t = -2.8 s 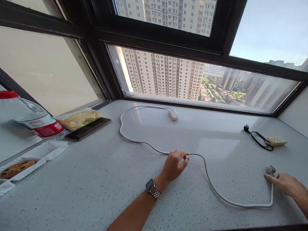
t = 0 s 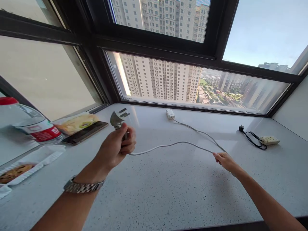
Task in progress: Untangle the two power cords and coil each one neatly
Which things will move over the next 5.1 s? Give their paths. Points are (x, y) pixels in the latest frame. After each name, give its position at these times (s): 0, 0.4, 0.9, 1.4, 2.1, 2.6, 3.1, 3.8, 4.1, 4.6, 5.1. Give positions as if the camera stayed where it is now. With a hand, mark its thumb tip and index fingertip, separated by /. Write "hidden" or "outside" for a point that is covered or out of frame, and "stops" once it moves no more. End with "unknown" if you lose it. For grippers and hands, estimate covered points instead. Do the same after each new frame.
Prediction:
white power strip with grey-white cord: (170, 114) (170, 114) (173, 117) (214, 134) (216, 153) (207, 174) (200, 188) (209, 178) (237, 156) (242, 167) (244, 170)
left hand: (126, 123)/(128, 136) (178, 140)/(185, 150) (151, 126)/(145, 144) (171, 149)/(166, 165) (155, 132)/(148, 148) (169, 147)/(159, 161) (190, 181)/(181, 178) (203, 162)/(206, 156) (221, 164)/(225, 155) (203, 166)/(202, 158) (212, 171)/(207, 151)
right hand: (212, 152)/(219, 161) (183, 158)/(186, 166) (194, 172)/(206, 171) (202, 135)/(201, 146) (195, 171)/(198, 173) (193, 136)/(198, 143) (179, 143)/(179, 151) (209, 135)/(211, 139) (201, 150)/(210, 158) (206, 171)/(212, 171) (215, 171)/(215, 170)

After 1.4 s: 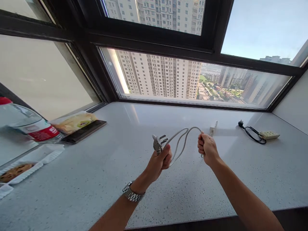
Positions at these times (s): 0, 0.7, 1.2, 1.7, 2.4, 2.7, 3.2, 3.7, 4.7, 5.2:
white power strip with grey-white cord: (213, 130) (215, 148) (206, 170) (199, 184) (208, 174) (235, 151) (242, 161) (243, 164) (242, 163) (240, 160)
left hand: (168, 145)/(164, 161) (152, 129)/(146, 145) (165, 143)/(157, 158) (189, 176)/(180, 173) (201, 157)/(205, 152) (220, 159)/(224, 150) (202, 161)/(201, 154) (211, 166)/(205, 146) (202, 146)/(204, 143) (211, 151)/(208, 140)
right hand: (200, 131)/(199, 141) (194, 166)/(197, 168) (191, 132)/(196, 139) (177, 140)/(177, 147) (207, 131)/(210, 135) (200, 146)/(208, 153) (205, 166)/(211, 166) (213, 166)/(214, 165) (213, 154)/(213, 160) (206, 160)/(205, 163)

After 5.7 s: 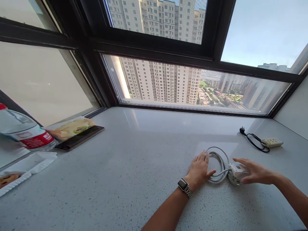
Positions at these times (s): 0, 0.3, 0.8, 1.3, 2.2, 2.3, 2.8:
white power strip with grey-white cord: (240, 171) (241, 168) (218, 163) (217, 170) (222, 170) (222, 170) (231, 164)
left hand: (216, 171)/(210, 154) (216, 173)/(210, 154) (213, 168)/(218, 158) (209, 162)/(213, 156) (209, 156)/(212, 157) (206, 153)/(210, 155) (189, 144)/(192, 148)
right hand: (240, 179)/(231, 161) (244, 172)/(237, 165) (219, 170)/(211, 157) (220, 180)/(212, 165) (203, 200)/(200, 185) (196, 204)/(191, 191) (208, 173)/(205, 169)

